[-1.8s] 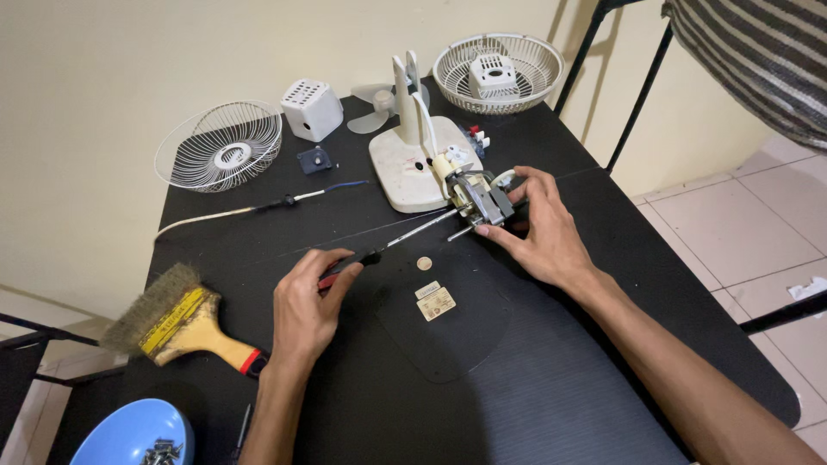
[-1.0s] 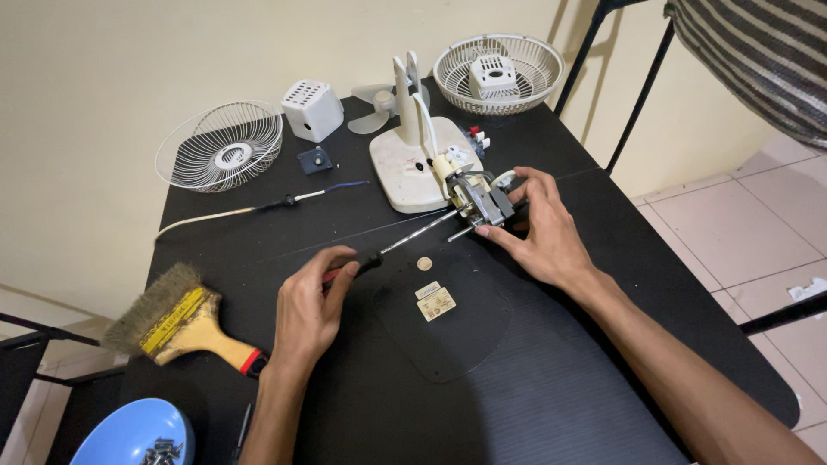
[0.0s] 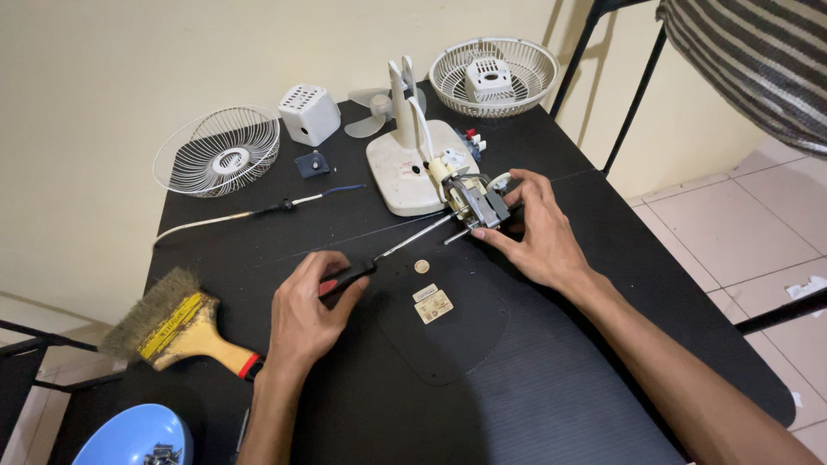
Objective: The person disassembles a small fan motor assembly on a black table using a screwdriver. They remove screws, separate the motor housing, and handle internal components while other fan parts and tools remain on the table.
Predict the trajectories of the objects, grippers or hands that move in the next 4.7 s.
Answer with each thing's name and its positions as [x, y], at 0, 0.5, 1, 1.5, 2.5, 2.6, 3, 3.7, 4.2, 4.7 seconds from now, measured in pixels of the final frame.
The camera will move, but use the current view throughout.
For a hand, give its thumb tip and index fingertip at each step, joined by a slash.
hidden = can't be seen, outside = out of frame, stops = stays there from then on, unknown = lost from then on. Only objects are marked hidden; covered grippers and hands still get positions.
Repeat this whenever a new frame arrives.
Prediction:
red and black screwdriver: [376, 261] [372, 263] [377, 267] [377, 259] [323, 292] stops
left hand: [363, 281]/[346, 266] [354, 283]/[337, 272] [366, 291]/[346, 277] [374, 280]/[348, 254] [466, 231]/[458, 231] [466, 232]/[458, 230] [444, 235]/[440, 233] [401, 227]/[409, 226] [404, 220]/[421, 228] [461, 225]/[452, 208]

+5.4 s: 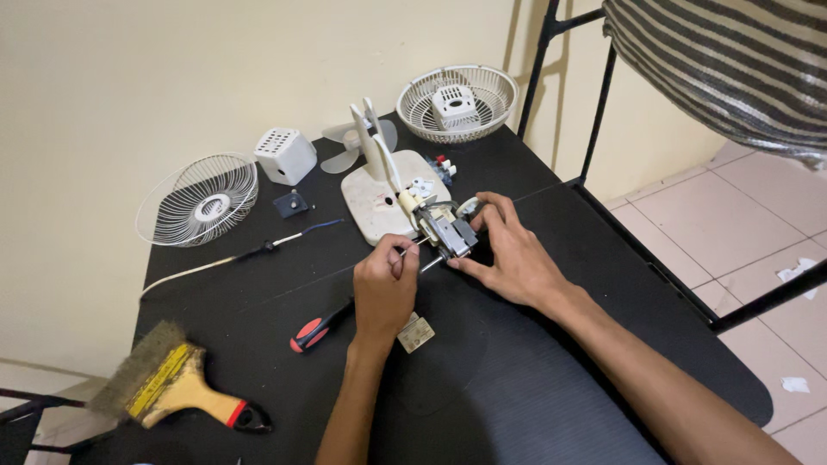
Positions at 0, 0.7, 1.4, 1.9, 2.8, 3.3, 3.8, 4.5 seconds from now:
fan motor assembly: [447, 229] [449, 230] [416, 237] [453, 221] stops
long metal screw: [416, 244] [321, 325] [212, 418] hidden hidden hidden hidden hidden
left hand: [414, 248]/[410, 250] [325, 243]/[349, 246] [157, 366]/[200, 345] outside/[105, 458] outside/[124, 450] outside/[122, 423] [198, 354]/[251, 349] [436, 245]/[418, 227]
right hand: [452, 266]/[480, 226] [447, 268]/[477, 233] [388, 297]/[405, 268] [268, 415]/[274, 379] [279, 425]/[280, 389] [272, 396]/[283, 378] [374, 314]/[380, 305] [473, 265]/[468, 203]

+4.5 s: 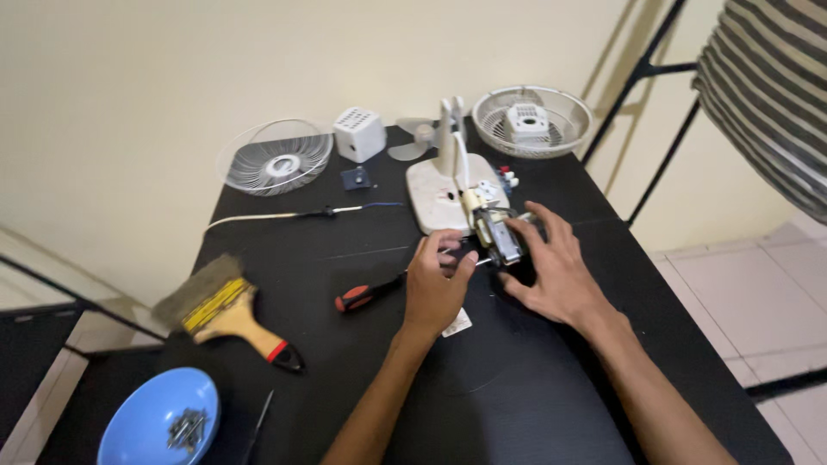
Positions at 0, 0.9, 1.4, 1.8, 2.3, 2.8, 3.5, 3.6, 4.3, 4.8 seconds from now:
fan motor assembly: [499, 236] [478, 250] [480, 250] [484, 251] [485, 250] [479, 247] stops
left hand: [474, 255]/[460, 234] [486, 283]/[468, 219] [488, 282]/[470, 220] [490, 283]/[471, 222] [488, 283]/[468, 222] [474, 282]/[457, 221] [468, 271]/[465, 267] [471, 272]/[467, 266] [468, 286]/[455, 226] [490, 283]/[459, 223]
right hand: [505, 281]/[512, 221] [495, 281]/[494, 238] [500, 283]/[494, 236] [506, 279]/[501, 238] [510, 282]/[500, 219] [487, 291]/[487, 217] [478, 284]/[486, 223] [479, 286]/[487, 226] [478, 277]/[494, 222] [478, 275]/[493, 223]

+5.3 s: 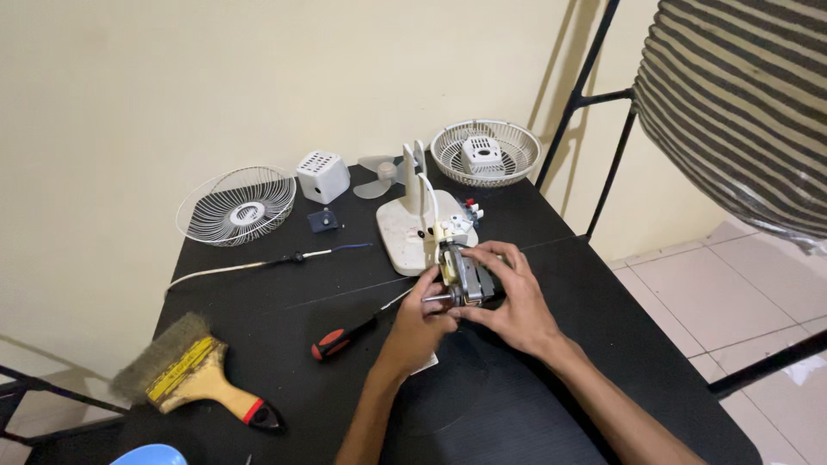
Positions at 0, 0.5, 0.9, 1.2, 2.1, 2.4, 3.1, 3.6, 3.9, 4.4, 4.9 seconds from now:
red and black screwdriver: [376, 315] [376, 315] [376, 315] [376, 315] [370, 316] [357, 320] [390, 283] [482, 264] [535, 265] [556, 296] [554, 300]
fan motor assembly: [465, 275] [458, 266] [468, 260] [484, 253] [444, 285] [442, 287] [439, 284] [460, 275] [458, 282] [450, 278] [442, 281]
left hand: [455, 320]/[439, 265] [430, 277]/[448, 267] [442, 275]/[458, 266] [434, 273]/[439, 265] [362, 335]/[357, 316] [352, 335]/[342, 320] [399, 290]/[395, 276] [471, 270]/[467, 271] [491, 316]/[470, 261] [470, 309]/[458, 268] [457, 310]/[447, 267]
right hand: [452, 317]/[465, 251] [442, 313]/[489, 229] [452, 292]/[464, 265] [464, 283]/[485, 243] [469, 321]/[441, 273] [468, 325]/[435, 279] [453, 292]/[457, 258] [490, 308]/[482, 271] [550, 291]/[534, 269] [554, 308]/[567, 303] [550, 304]/[562, 313]

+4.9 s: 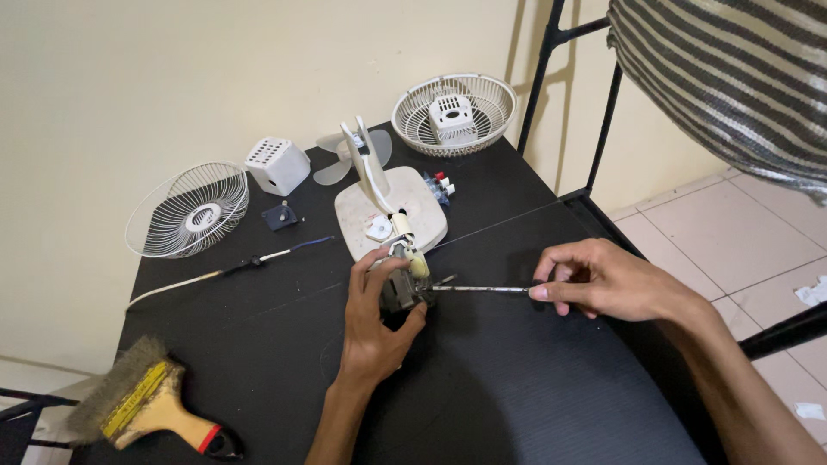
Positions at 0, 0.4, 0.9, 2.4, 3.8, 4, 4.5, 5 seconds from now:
red and black screwdriver: [530, 289] [529, 291] [525, 267] [516, 239] [515, 242] [516, 244] [509, 227] [519, 248]
left hand: [424, 309]/[406, 263] [425, 310]/[408, 264] [424, 310]/[410, 266] [426, 309]/[414, 280] stops
right hand: [527, 293]/[542, 300] [528, 294]/[543, 301] [542, 264]/[537, 267] [569, 211]/[565, 200] [591, 170]/[560, 197] [581, 172]/[564, 203] [572, 180]/[578, 166] [621, 164]/[575, 190]

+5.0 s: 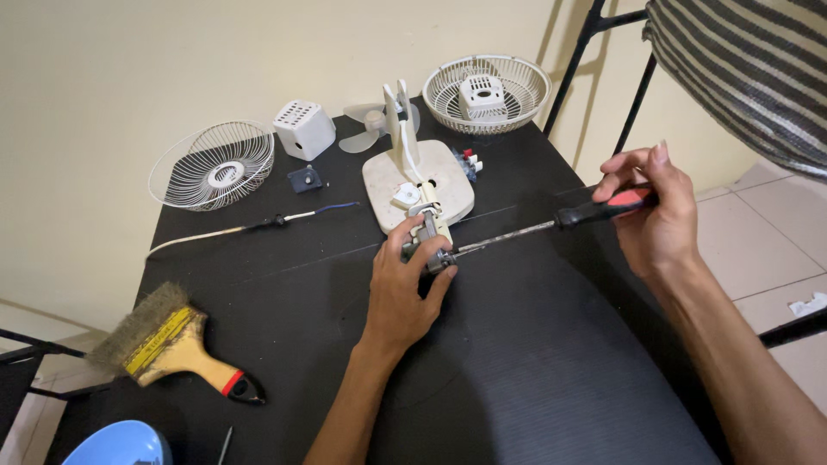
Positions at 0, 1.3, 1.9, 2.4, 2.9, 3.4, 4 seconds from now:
red and black screwdriver: [554, 223] [549, 204] [552, 218] [553, 216] [551, 206] [564, 213] [558, 216]
right hand: [667, 144]/[614, 169] [618, 161]/[617, 151] [635, 150]/[603, 191] [611, 178]/[600, 172] [619, 178]/[613, 151] [629, 152]/[618, 164] [621, 154]/[617, 172]

